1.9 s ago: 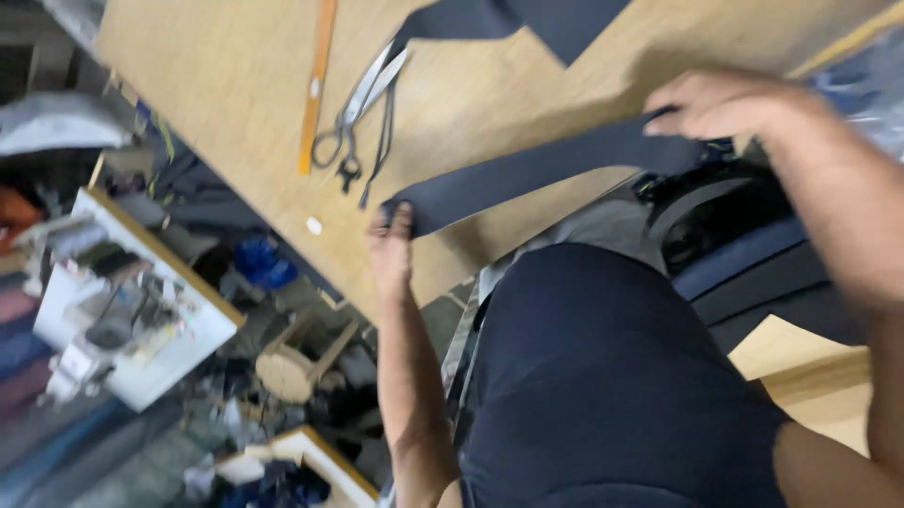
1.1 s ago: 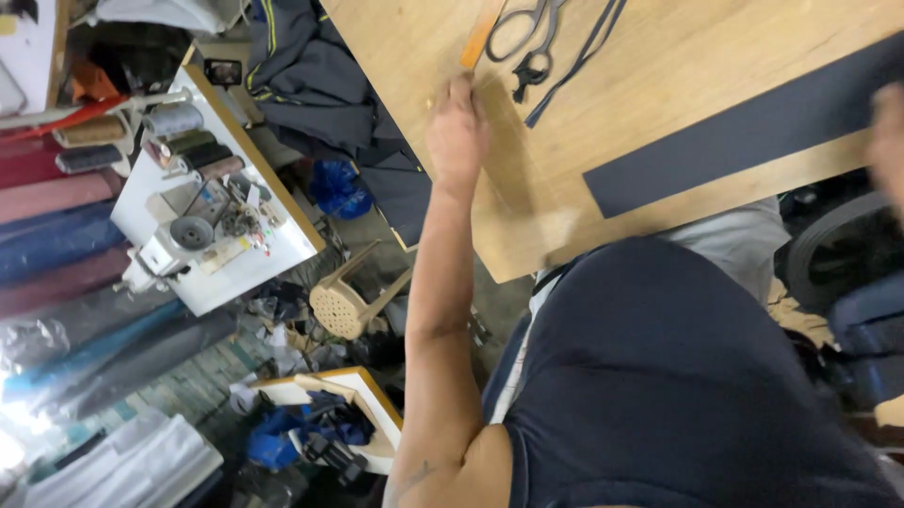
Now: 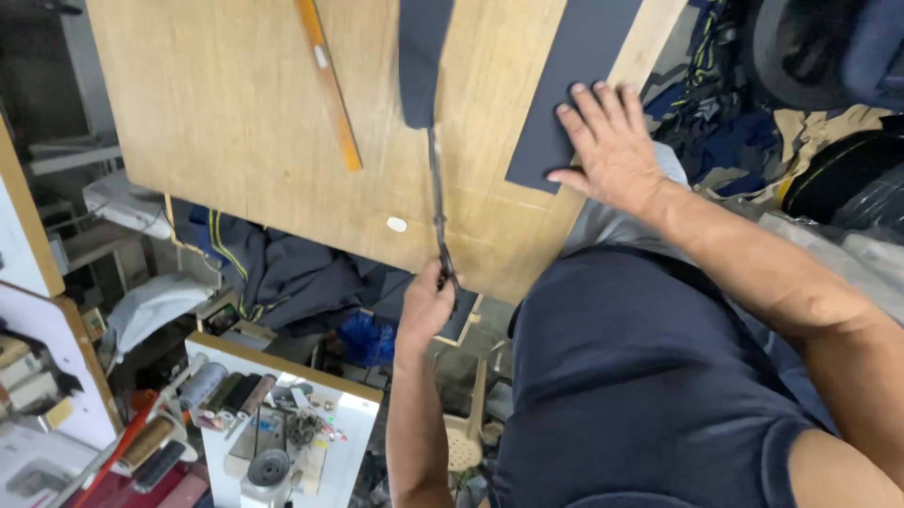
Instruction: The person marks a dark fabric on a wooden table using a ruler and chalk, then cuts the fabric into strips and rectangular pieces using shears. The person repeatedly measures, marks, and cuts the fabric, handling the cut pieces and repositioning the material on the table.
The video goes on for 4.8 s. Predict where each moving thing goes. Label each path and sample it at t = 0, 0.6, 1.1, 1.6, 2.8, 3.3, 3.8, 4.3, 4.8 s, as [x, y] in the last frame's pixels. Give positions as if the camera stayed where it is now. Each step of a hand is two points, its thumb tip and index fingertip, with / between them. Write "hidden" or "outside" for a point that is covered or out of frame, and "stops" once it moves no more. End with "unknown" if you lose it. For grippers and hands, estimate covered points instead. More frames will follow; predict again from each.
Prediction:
large metal tailor's shears: [439, 223] [437, 276] [477, 250] [484, 244] [488, 225] [495, 211] [500, 195] [505, 179] [512, 161]
left hand: [457, 277]/[457, 274] [445, 330]/[429, 324] [469, 304]/[463, 295] [484, 292]/[486, 282] [483, 280]/[490, 269] [487, 264]/[498, 258] [491, 248]/[502, 238] [495, 232]/[507, 227] [503, 218]/[514, 203]

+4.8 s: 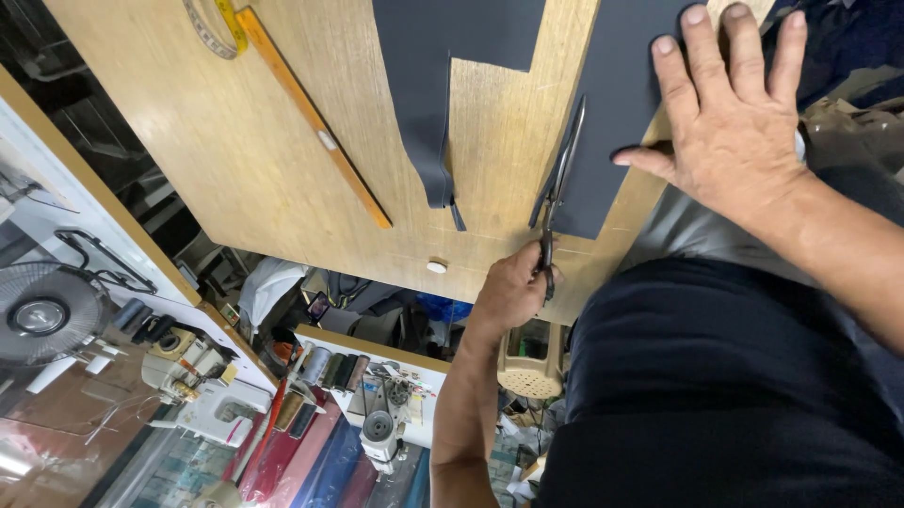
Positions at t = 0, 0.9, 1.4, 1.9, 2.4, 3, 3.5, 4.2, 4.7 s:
large metal tailor's shears: [551, 209] [557, 178] [563, 158] [567, 139] [577, 113] [585, 76] [592, 49] [605, 10] [604, 11]
left hand: [546, 272]/[558, 250] [554, 249]/[568, 219] [562, 233]/[572, 205] [562, 216]/[579, 194] [569, 197]/[590, 171] [579, 166]/[599, 140] [582, 141]/[604, 116] [606, 110]/[613, 83] [593, 106]/[615, 83]
right hand: [611, 165]/[662, 35] [610, 165]/[660, 42] [636, 73]/outside [653, 46]/outside [656, 58]/outside outside outside outside outside

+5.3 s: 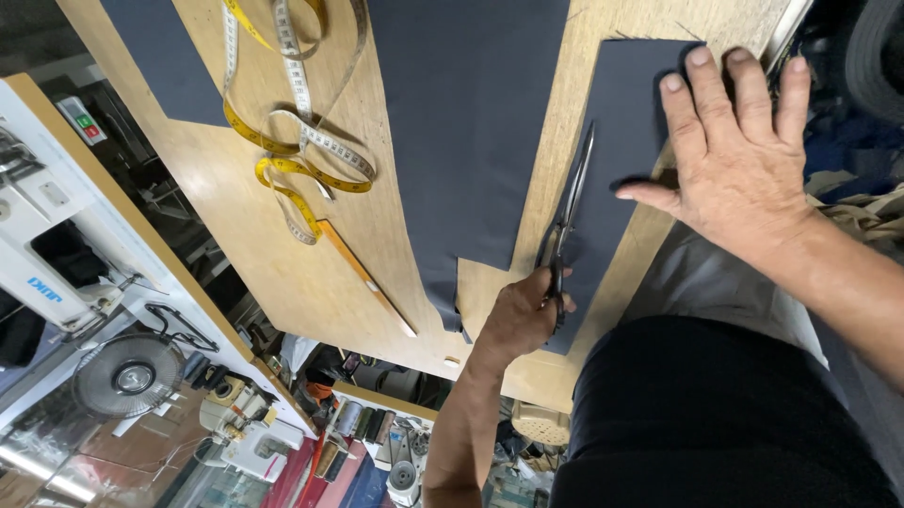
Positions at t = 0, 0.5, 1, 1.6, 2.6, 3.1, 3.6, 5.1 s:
large metal tailor's shears: [562, 230] [573, 201] [575, 187] [581, 172] [483, 217] [445, 276] [477, 370] [477, 370]
orange ruler: [369, 281] [369, 281] [369, 281] [369, 281] [369, 281] [369, 281] [369, 281] [555, 377]
thin dark fabric offcut: hidden hidden hidden hidden [567, 188] [567, 188] [643, 254] hidden
left hand: [555, 298]/[570, 274] [564, 280]/[579, 254] [564, 271]/[581, 245] [555, 259]/[579, 238] [508, 281]/[513, 274] [493, 300]/[481, 299] [469, 330]/[474, 329] [636, 386]/[655, 376]
right hand: [610, 196]/[670, 70] [617, 187]/[675, 62] [618, 185]/[676, 57] [616, 183]/[676, 62] [632, 158]/[708, 15] unknown

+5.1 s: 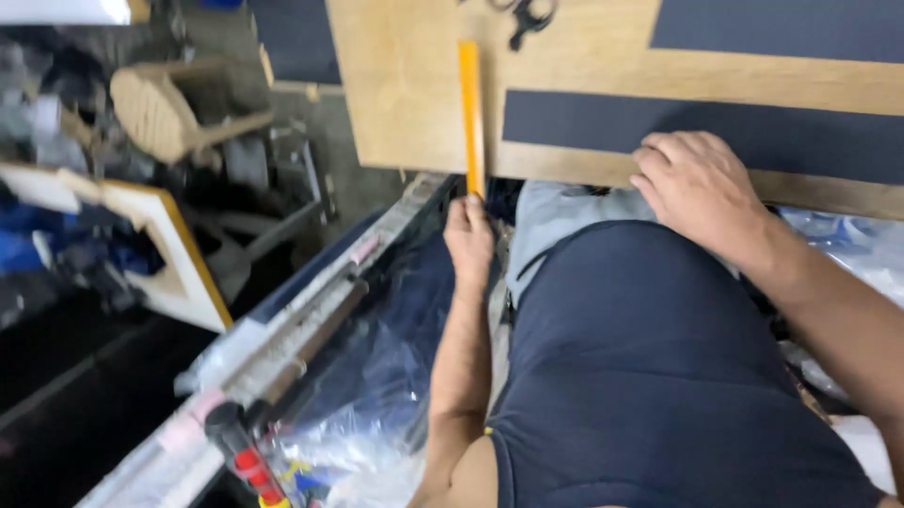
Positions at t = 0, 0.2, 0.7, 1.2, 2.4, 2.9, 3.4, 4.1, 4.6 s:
dark rectangular fabric strip: [749, 138] [749, 138] [749, 138] [749, 138] [749, 138] [749, 138] [749, 138] [747, 134] [769, 142]
orange ruler: [473, 124] [503, 160] [501, 154] [553, 188] [524, 152] [475, 130] [414, 74] [401, 63] [401, 63]
left hand: [471, 201]/[479, 210] [497, 229]/[501, 234] [490, 225]/[494, 228] [520, 219]/[496, 187] [502, 210]/[509, 216] [469, 198]/[473, 198] [439, 119]/[435, 119] [587, 132]/[581, 127] [734, 183]/[738, 149]
right hand: [636, 179]/[638, 159] [604, 177]/[599, 138] [590, 171]/[592, 136] [539, 192]/[541, 199] [672, 141]/[686, 105] [896, 168]/outside outside outside outside/[903, 187]

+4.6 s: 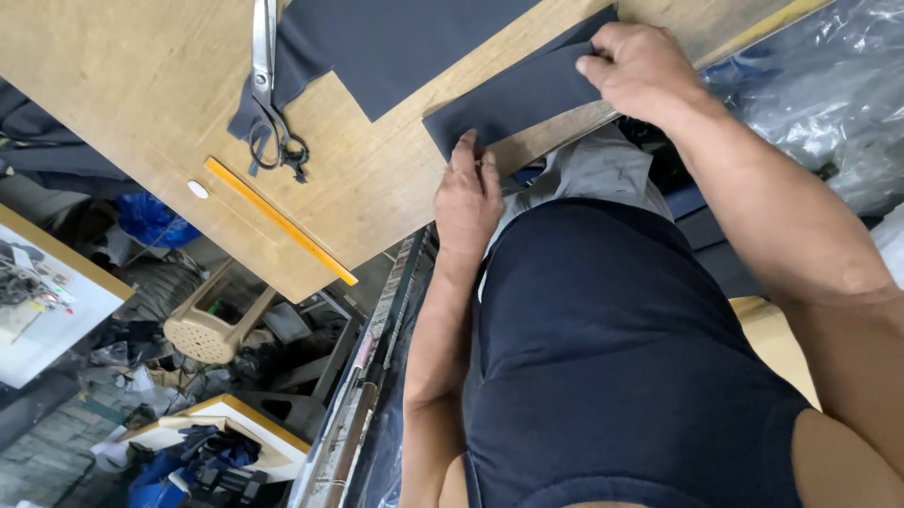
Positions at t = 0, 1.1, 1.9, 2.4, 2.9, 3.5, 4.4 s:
dark rectangular fabric strip: [523, 93] [525, 83] outside hidden hidden hidden hidden
large metal tailor's shears: [263, 85] [263, 85] [263, 85] [263, 85] [265, 83] [249, 52] [158, 35]
large tapered dark fabric piece: [403, 40] [403, 40] [403, 40] [403, 40] outside outside outside
left hand: [490, 159]/[474, 133] [446, 134]/[439, 132] outside [220, 3]/outside [272, 100]/[240, 83] [253, 85]/[241, 70] [359, 128]/[313, 80]
right hand: [582, 58]/[600, 75] [587, 46]/[597, 32] outside outside [444, 51]/[423, 4] [425, 70]/outside [481, 44]/outside

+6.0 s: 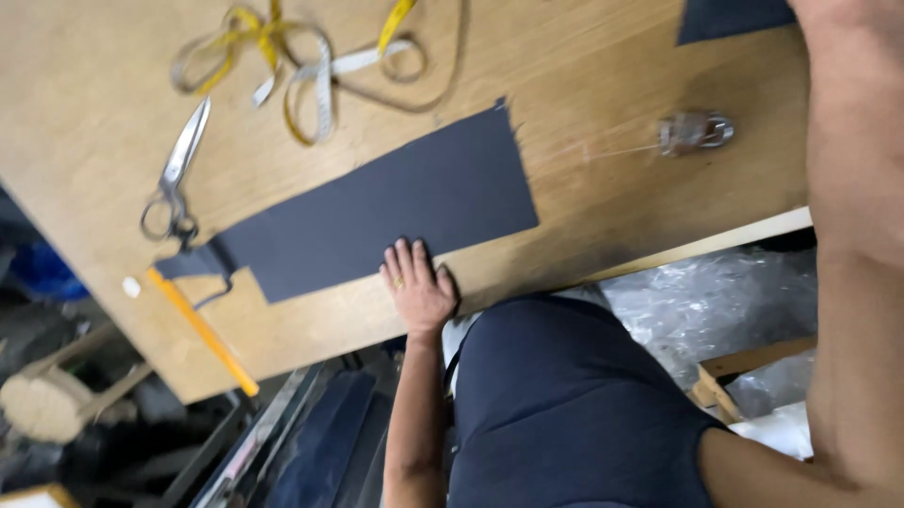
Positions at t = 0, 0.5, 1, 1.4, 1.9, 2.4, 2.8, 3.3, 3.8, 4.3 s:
large metal tailor's shears: [171, 178] [171, 178] [171, 178] [171, 178] [171, 178] [171, 178] [171, 178] [160, 221] [132, 192] [430, 326]
left hand: [444, 269]/[418, 242] [447, 269]/[422, 241] [444, 272]/[419, 246] [420, 287]/[395, 263] [371, 309]/[353, 287] [338, 314]/[330, 293] [303, 302]/[274, 276] [184, 235]/[173, 235] [150, 237]/[146, 230] [429, 375]/[429, 366]

